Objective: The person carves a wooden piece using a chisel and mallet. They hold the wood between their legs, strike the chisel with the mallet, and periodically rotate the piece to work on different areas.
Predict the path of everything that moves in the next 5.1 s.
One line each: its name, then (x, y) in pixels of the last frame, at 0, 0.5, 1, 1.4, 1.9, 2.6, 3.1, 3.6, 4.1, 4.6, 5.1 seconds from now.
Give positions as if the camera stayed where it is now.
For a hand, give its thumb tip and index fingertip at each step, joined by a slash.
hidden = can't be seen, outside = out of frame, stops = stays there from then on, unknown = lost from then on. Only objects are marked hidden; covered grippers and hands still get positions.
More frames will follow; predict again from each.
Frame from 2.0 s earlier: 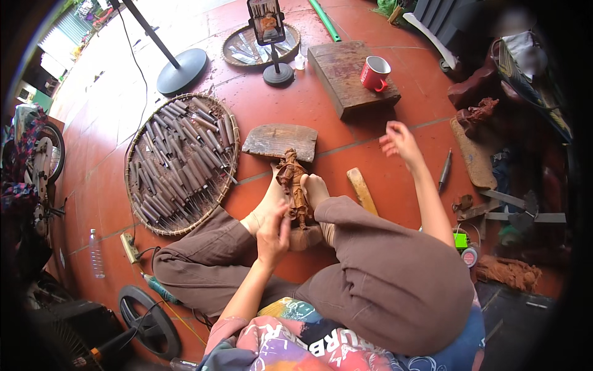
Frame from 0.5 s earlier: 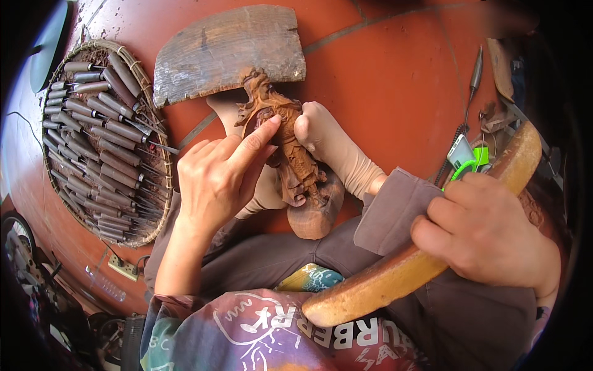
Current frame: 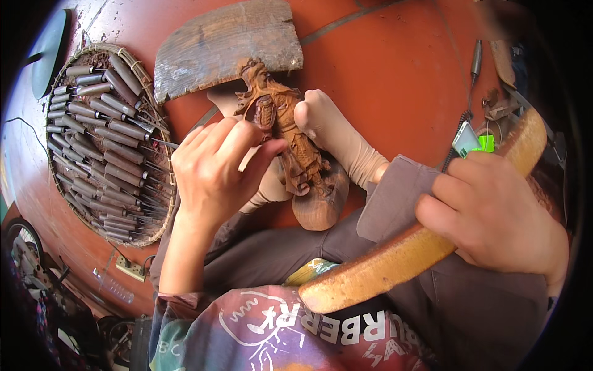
long flat wooden mallet: (431, 241) (420, 271) (441, 243) (443, 236) (436, 242) (421, 266) (458, 175) (443, 207) (438, 205) (439, 203) (424, 209)
carved wooden figurine: (294, 144) (289, 124) (291, 132) (291, 141) (292, 134) (298, 117) (284, 154) (289, 151) stops
weathered grey wooden block: (230, 46) (230, 46) (230, 46) (230, 46) (230, 46) (230, 46) (230, 46) (234, 43) (240, 64) (242, 64) (235, 53)
left hand: (277, 145)/(254, 141) (315, 212)/(329, 177) (306, 215)/(327, 188) (325, 223)/(318, 190) (285, 148)/(247, 108) (288, 80)/(250, 64) (261, 109)/(225, 99) (239, 25)/(235, 6) (259, 76)/(263, 54) (235, 83)/(250, 71) (241, 105)/(223, 72)
right hand: (445, 225)/(449, 217) (436, 239)/(440, 238) (455, 226)/(457, 221) (459, 228)/(455, 212) (454, 232)/(450, 216) (458, 193)/(457, 169) (471, 170)/(477, 142) (466, 200)/(465, 177) (465, 192)/(466, 178) (467, 190)/(469, 176) (457, 191)/(453, 176)

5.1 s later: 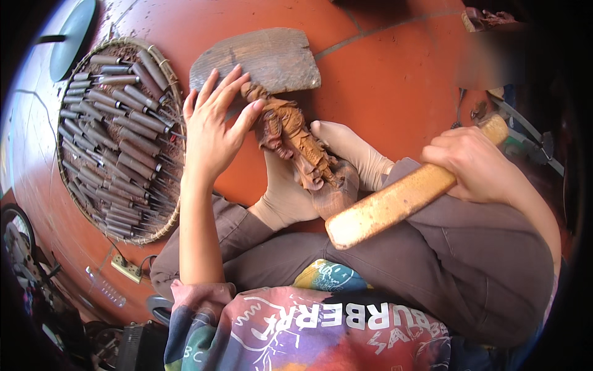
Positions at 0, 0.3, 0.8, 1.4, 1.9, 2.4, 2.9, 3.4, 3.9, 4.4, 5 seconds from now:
long flat wooden mallet: (417, 188) (402, 154) (463, 175) (421, 156) (419, 184) (426, 194) (419, 197) (432, 203) (428, 196) (429, 193) (431, 178)
left hand: (259, 106)/(245, 77) (264, 96)/(258, 68) (263, 107)/(258, 82) (264, 112)/(261, 86) (259, 102)/(250, 78) (213, 133)/(233, 140) (290, 175)/(292, 168) (224, 250)/(259, 228) outside/(303, 366) (82, 234)/(69, 223) (98, 228)/(99, 224)
right hand: (445, 179)/(441, 165) (438, 162)/(438, 144) (488, 172)/(492, 147) (439, 145)/(428, 137) (445, 165)/(433, 158) (444, 178)/(436, 167) (432, 177)/(427, 166) (439, 181)/(437, 171) (438, 176)/(436, 166) (440, 174)/(433, 163) (445, 165)/(433, 153)

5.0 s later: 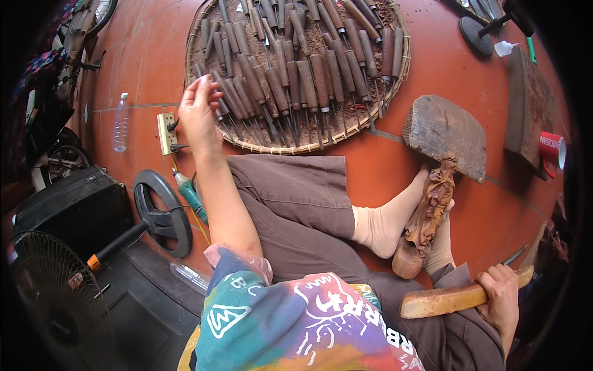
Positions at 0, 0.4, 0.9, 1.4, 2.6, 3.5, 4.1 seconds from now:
long flat wooden mallet: (465, 296) (463, 296) (485, 331) (478, 328) (475, 324) (486, 323) (492, 315)
narrow wood-handled chisel: hidden hidden (435, 136) (424, 237) (426, 224) (428, 220) (435, 216)
left hand: (200, 80)/(202, 78) (283, 84)/(273, 72) (432, 157)/(424, 134) (418, 321)/(431, 293) (412, 314)/(428, 277) (419, 312)/(432, 273) (426, 308)/(436, 272)
right hand: (477, 295)/(480, 283) (478, 292)/(481, 285) (493, 313)/(502, 301) (482, 316)/(494, 304) (481, 315)/(493, 301) (499, 297)/(508, 296) (506, 283)/(515, 289)

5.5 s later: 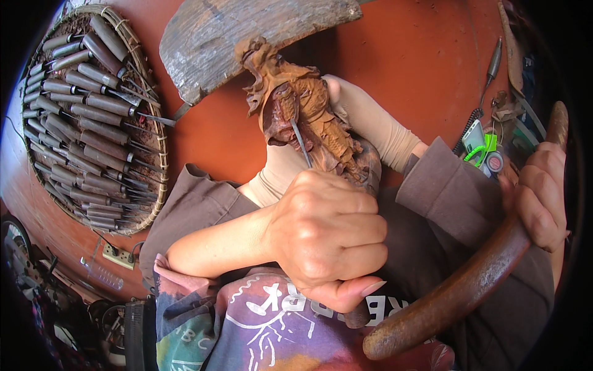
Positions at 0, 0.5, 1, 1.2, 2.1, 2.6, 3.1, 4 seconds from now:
long flat wooden mallet: (496, 257) (495, 253) (494, 254) (493, 253) (495, 249) (494, 267) (495, 268) (494, 239)
narrow wood-handled chisel: (309, 166) (309, 167) (310, 168) (309, 165) (308, 164) (309, 160) (308, 158) (327, 204)
left hand: (361, 278)/(347, 247) (364, 282)/(346, 249) (365, 282)/(351, 250) (361, 279)/(349, 243) (359, 284)/(344, 246) (383, 271)/(356, 240) (376, 269)/(347, 239) (349, 248)/(334, 163)
right hand: (503, 160)/(524, 179) (500, 163)/(520, 179) (498, 172)/(517, 189) (497, 175)/(516, 188) (496, 176)/(515, 189) (499, 176)/(520, 191) (496, 174)/(518, 191) (494, 164)/(516, 179)

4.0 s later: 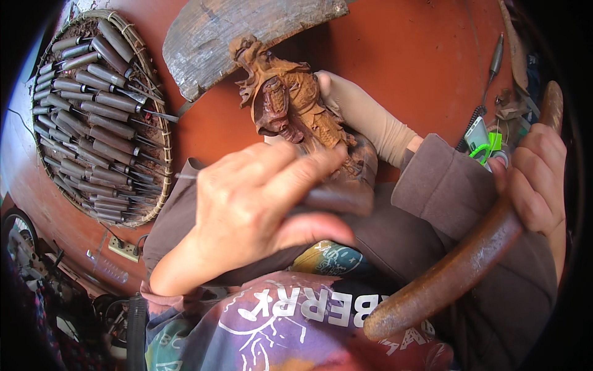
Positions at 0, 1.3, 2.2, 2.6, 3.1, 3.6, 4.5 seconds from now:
long flat wooden mallet: (491, 237) (524, 139) (530, 104) (525, 104) (523, 103) (523, 110) (525, 100)
narrow wood-handled chisel: (315, 195) outside (354, 108) (326, 103) (326, 99) (322, 96) (309, 100)
left hand: (337, 240)/(323, 155) (366, 71)/(364, 52) (479, 145)/(473, 109) (481, 121)/(446, 102) (468, 112)/(433, 94) (469, 96)/(442, 83) (466, 82)/(448, 71)
right hand: (492, 158)/(514, 172) (468, 137)/(481, 119) (469, 131)/(479, 112) (467, 137)/(475, 113) (470, 141)/(472, 101) (468, 142)/(479, 117) (475, 138)/(482, 117)

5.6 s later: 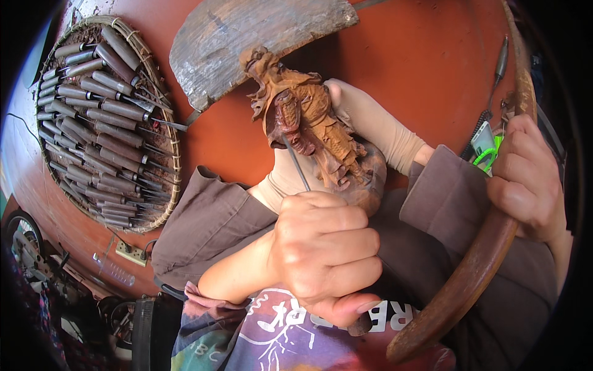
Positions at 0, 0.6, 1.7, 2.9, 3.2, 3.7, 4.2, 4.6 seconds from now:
long flat wooden mallet: (496, 232) (495, 233) (497, 274) (490, 268) (490, 264) (492, 262) (487, 266) (495, 297)
narrow wood-handled chisel: (308, 188) (308, 180) (301, 168) (309, 179) (304, 179) (306, 178) (297, 174) (300, 171)
left hand: (379, 303)/(337, 265) (357, 288)/(323, 251) (357, 272)/(322, 248) (332, 297)/(316, 251) (339, 306)/(321, 254) (329, 298)/(319, 252) (299, 299)/(319, 259) (307, 283)/(319, 247)
right hand: (490, 219)/(496, 185) (488, 216)/(499, 184) (505, 190)/(538, 213) (491, 201)/(515, 205) (488, 200)/(514, 204) (489, 204)/(513, 204) (490, 203)/(515, 210) (505, 203)/(533, 231)

